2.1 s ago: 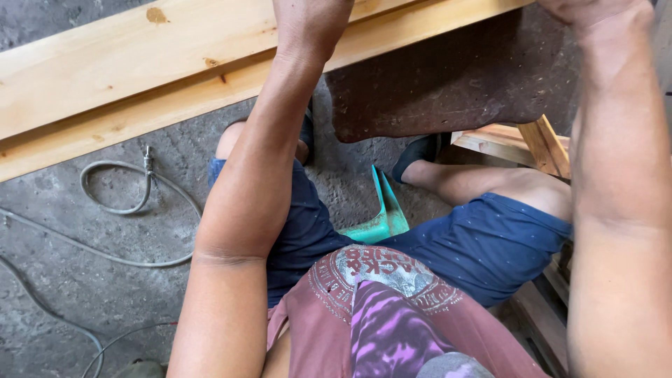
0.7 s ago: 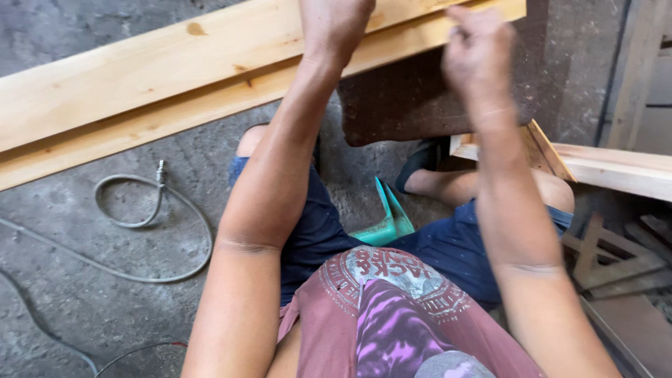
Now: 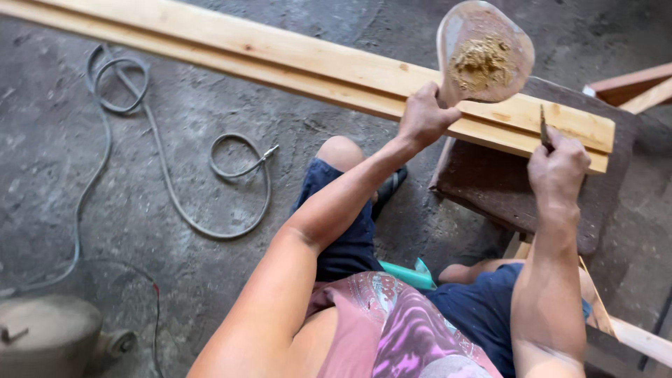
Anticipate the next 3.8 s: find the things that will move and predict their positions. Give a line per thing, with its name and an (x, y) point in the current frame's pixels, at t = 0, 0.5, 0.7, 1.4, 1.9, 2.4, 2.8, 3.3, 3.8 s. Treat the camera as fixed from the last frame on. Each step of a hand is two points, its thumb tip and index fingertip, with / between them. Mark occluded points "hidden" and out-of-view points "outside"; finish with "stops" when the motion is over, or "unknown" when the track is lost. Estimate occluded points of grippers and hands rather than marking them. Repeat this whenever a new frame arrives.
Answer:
wooden paddle with yellow putty: (483, 58) (475, 78) (481, 79) (478, 81) (474, 73) (414, 62) (394, 63) (409, 62) (418, 67)
small dark putty knife: (544, 128) (539, 129) (541, 130) (542, 136) (529, 117) (467, 90) (449, 88) (460, 92) (486, 93)
left hand: (457, 109)/(443, 101) (450, 130)/(435, 118) (457, 130)/(441, 119) (457, 130)/(442, 118) (449, 127)/(434, 114) (405, 116)/(390, 100) (392, 117)/(376, 107) (402, 117)/(388, 106) (409, 119)/(396, 109)
right hand: (545, 145)/(547, 128) (543, 148)/(542, 132) (547, 150)/(545, 134) (551, 161)/(548, 144) (536, 145)/(529, 128) (484, 117)/(473, 105) (464, 112)/(452, 103) (475, 117)/(463, 107) (499, 120)/(489, 112)

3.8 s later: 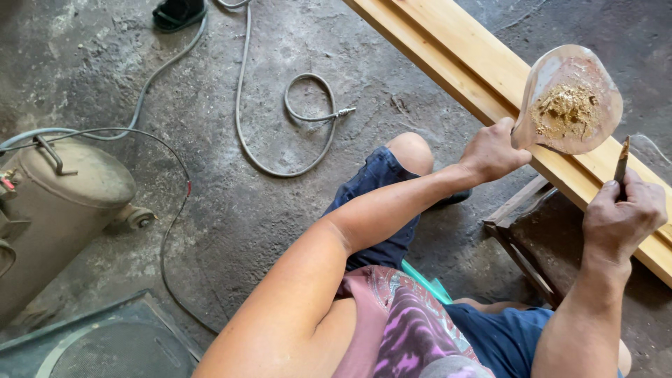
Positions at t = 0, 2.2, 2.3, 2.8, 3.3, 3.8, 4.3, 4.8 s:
wooden paddle with yellow putty: (569, 104) (496, 80) (498, 80) (494, 79) (495, 81) (493, 81) (489, 80) (514, 28)
small dark putty knife: (622, 164) hidden hidden (567, 118) (564, 121) (548, 122) (574, 114) (598, 106)
left hand: (526, 152)/(514, 134) (464, 143)/(453, 122) (464, 142)/(450, 123) (461, 139)/(447, 122) (462, 141)/(449, 123) (462, 141)/(449, 121) (461, 140)/(449, 124) (482, 109)/(465, 96)
right hand: (619, 198)/(613, 184) (577, 152)/(579, 153) (572, 147)/(579, 148) (568, 139)/(565, 131) (564, 136)/(562, 129) (546, 136)/(545, 123) (577, 153)/(575, 151) (588, 137)/(582, 133)

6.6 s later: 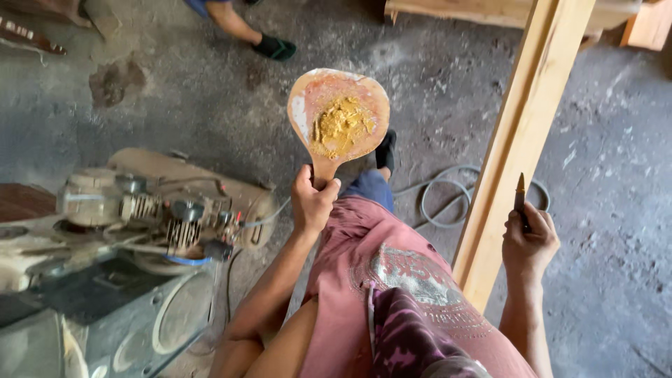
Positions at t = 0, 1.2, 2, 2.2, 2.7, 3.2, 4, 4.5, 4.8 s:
wooden paddle with yellow putty: (337, 120) outside outside outside outside (488, 101) (473, 265) (462, 348) outside
small dark putty knife: (520, 195) outside outside outside (506, 37) (546, 232) outside outside outside
left hand: (337, 178)/(324, 181) outside outside outside (344, 23)/(332, 24) (436, 155)/(426, 149) (414, 271)/(414, 257) (398, 337)/(403, 321) outside
right hand: (515, 214)/(519, 203) outside outside outside (508, 49)/(512, 37) (538, 246)/(547, 237) outside outside outside

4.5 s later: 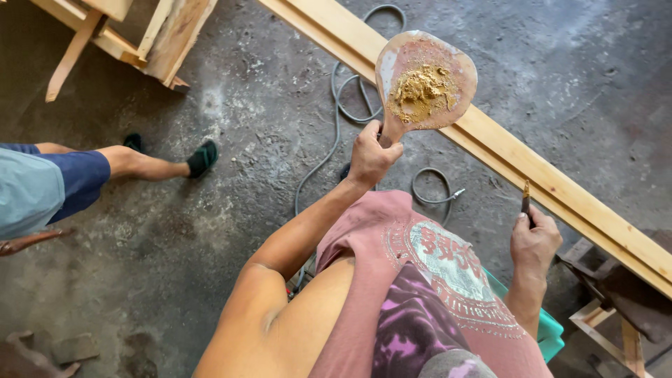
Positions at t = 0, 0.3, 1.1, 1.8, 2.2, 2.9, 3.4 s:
wooden paddle with yellow putty: (423, 85) (495, 135) (591, 201) (592, 234) (628, 258) (642, 235) (662, 223)
small dark putty knife: (526, 202) (563, 240) (600, 313) (598, 347) (626, 352) outside outside
left hand: (399, 144)/(390, 136) (458, 191)/(447, 180) (532, 235)/(523, 221) (531, 256)/(528, 245) (571, 282)/(562, 269) (595, 276)/(579, 261) (610, 266)/(597, 249)
right hand: (523, 213)/(529, 203) (558, 254)/(565, 244) (592, 322)/(603, 316) (585, 355)/(598, 350) (619, 362)/(627, 356) outside outside

